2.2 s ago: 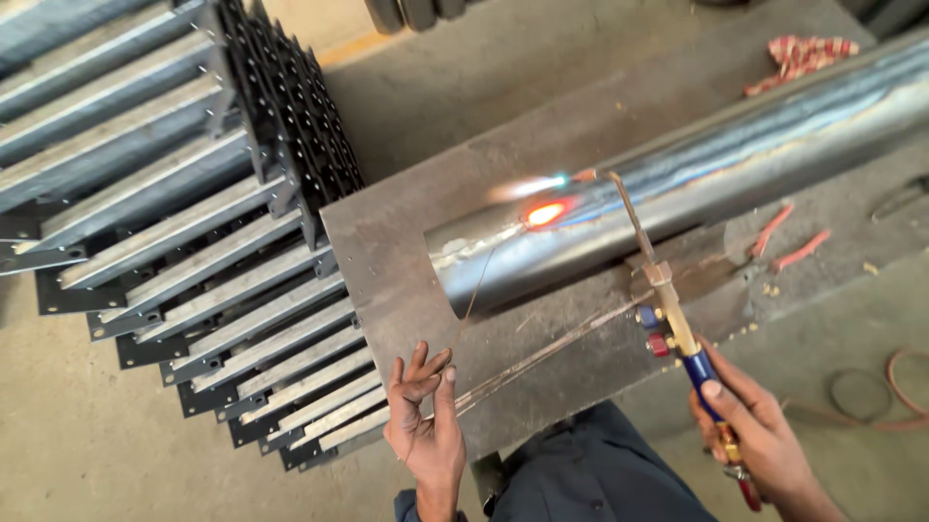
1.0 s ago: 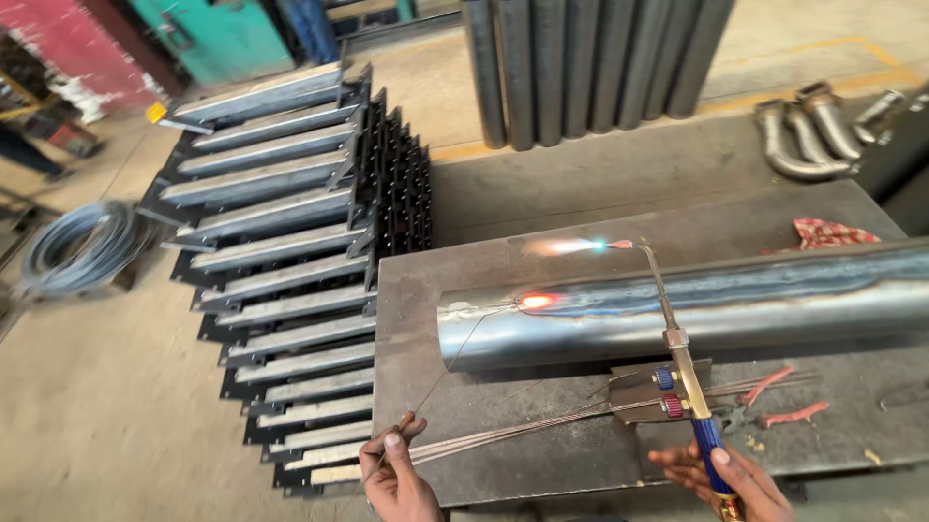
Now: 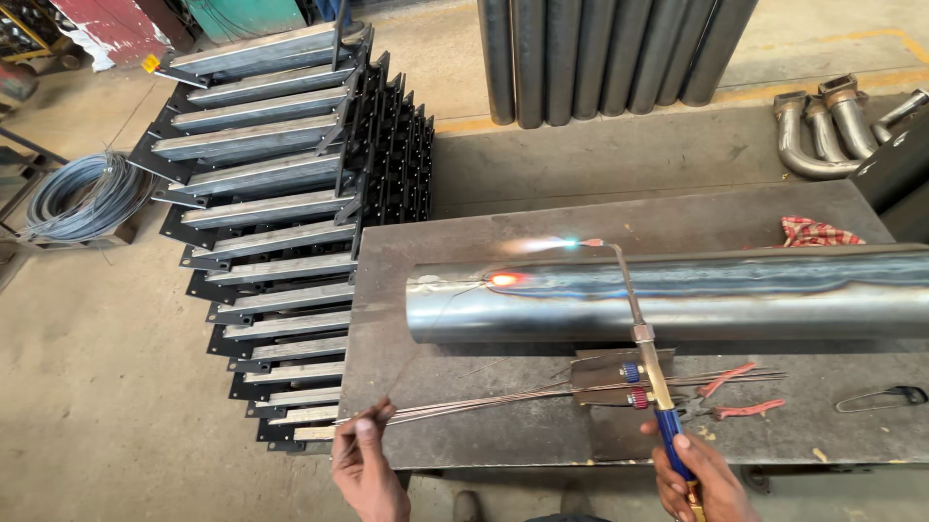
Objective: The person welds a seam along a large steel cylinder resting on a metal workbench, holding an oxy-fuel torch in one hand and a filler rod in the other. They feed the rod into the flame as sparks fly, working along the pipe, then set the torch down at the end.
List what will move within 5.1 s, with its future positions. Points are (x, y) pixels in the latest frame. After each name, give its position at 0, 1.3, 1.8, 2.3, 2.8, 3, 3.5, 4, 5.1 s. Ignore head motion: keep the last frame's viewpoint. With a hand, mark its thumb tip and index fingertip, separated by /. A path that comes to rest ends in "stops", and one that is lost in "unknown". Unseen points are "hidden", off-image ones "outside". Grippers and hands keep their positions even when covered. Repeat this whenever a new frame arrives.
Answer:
oxy-fuel torch with blue handle: (656, 378) (614, 384) (631, 380) (610, 379) (581, 407) (572, 401) (563, 396) (566, 402) (556, 400)
thin copper filler rod: (389, 399) (382, 388) (390, 388) (383, 378) (366, 387) (364, 389) (364, 390) (356, 395) (352, 400)
left hand: (364, 421)/(376, 414) (367, 415)/(375, 402) (379, 413)/(379, 398) (374, 397)/(369, 382) (352, 405)/(342, 409) (346, 409)/(332, 416) (348, 408)/(332, 419) (339, 411)/(324, 420) (334, 414)/(312, 433)
right hand: (684, 440)/(645, 429) (627, 453)/(597, 439) (653, 439)/(620, 429) (623, 443)/(615, 411) (588, 476)/(601, 433) (577, 467)/(589, 425) (567, 458)/(582, 423) (573, 462)/(587, 428) (564, 465)/(577, 426)

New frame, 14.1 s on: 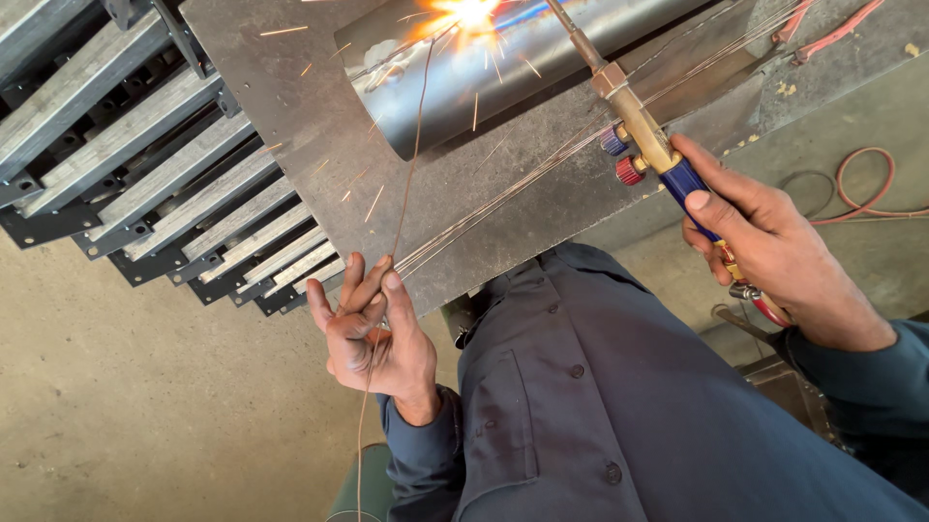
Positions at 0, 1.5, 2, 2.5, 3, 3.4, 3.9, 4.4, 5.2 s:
oxy-fuel torch with blue handle: (640, 123) (634, 127) (638, 133) (623, 137) (620, 139) (625, 141) (624, 139) (622, 145) (620, 148)
right hand: (691, 201)/(673, 144) (687, 205)/(669, 146) (685, 211)/(669, 154) (673, 214)/(657, 156) (670, 216)/(656, 158) (673, 219)/(658, 160) (670, 216)/(656, 157) (670, 221)/(656, 163) (667, 224)/(653, 167)

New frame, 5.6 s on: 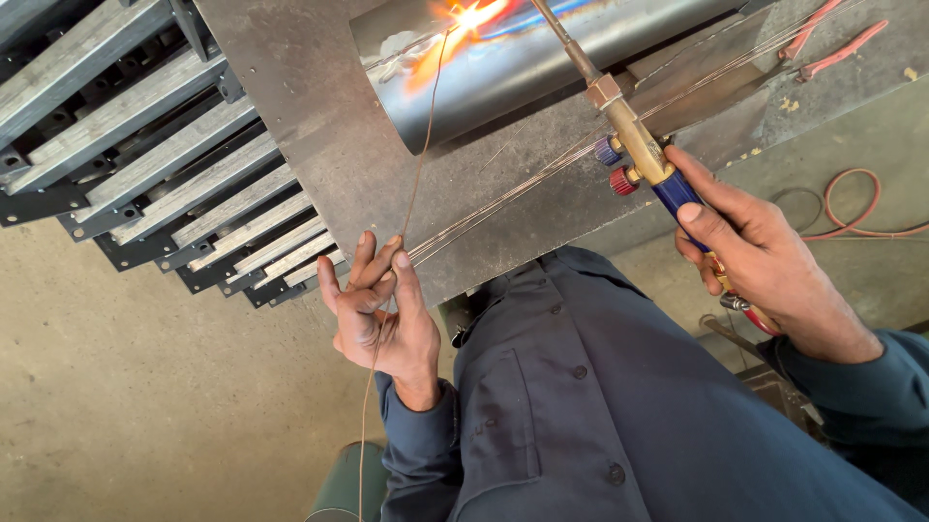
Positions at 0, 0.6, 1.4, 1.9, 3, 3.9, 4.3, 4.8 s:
oxy-fuel torch with blue handle: (634, 133) (635, 135) (630, 137) (629, 138) (630, 138) (629, 138) (695, 110) (722, 91)
thin copper filler rod: (404, 233) (404, 232) (404, 231) (404, 230) (408, 225) (403, 221) (399, 204) (383, 233)
left hand: (401, 255)/(388, 287) (400, 254)/(389, 289) (402, 253)/(390, 285) (401, 252)/(390, 284) (404, 248)/(393, 282) (402, 245)/(393, 281) (396, 237)/(386, 262) (377, 278)/(365, 269)
right hand: (686, 215)/(670, 155) (685, 216)/(669, 158) (681, 215)/(665, 158) (680, 215)/(665, 158) (679, 214)/(665, 157) (683, 213)/(665, 156) (722, 202)/(710, 128) (744, 187)/(729, 116)

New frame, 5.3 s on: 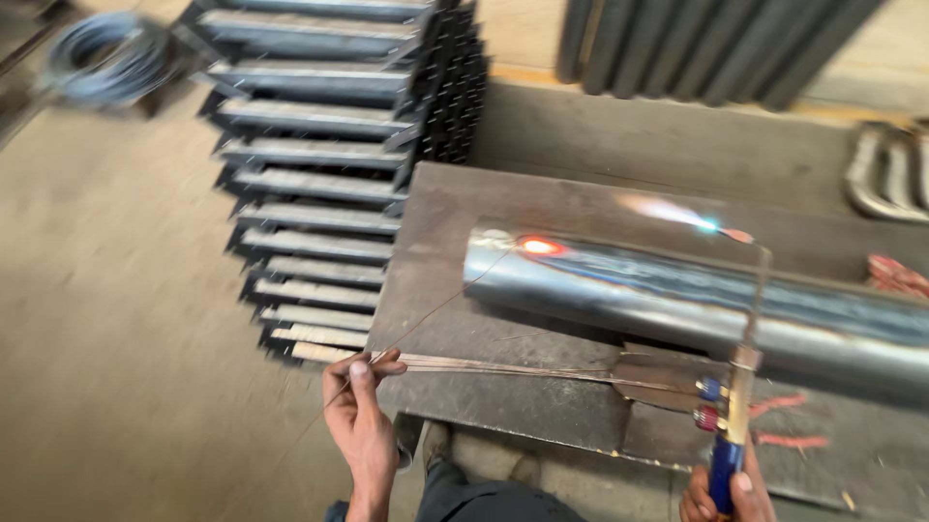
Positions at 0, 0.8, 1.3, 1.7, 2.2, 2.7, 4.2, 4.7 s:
oxy-fuel torch with blue handle: (739, 405) (706, 405) (676, 488) (646, 402) (598, 368) (559, 393) (569, 372) (561, 388)
thin copper filler rod: (389, 348) (337, 393) (318, 421) (340, 372) (354, 318) (355, 301) (353, 299) (341, 305)
left hand: (357, 365)/(368, 359) (341, 411)/(346, 381) (333, 460)/(327, 409) (334, 415)/(332, 387) (320, 348)/(323, 332) (325, 324)/(332, 307) (326, 311)/(312, 310) (311, 315)/(291, 318)
right hand: (744, 474)/(733, 405) (712, 462)/(691, 394) (693, 508)/outside (637, 469)/(629, 460) (581, 433)/(607, 395) (518, 455)/(556, 423) (559, 439)/(579, 402) (551, 462)/(572, 428)

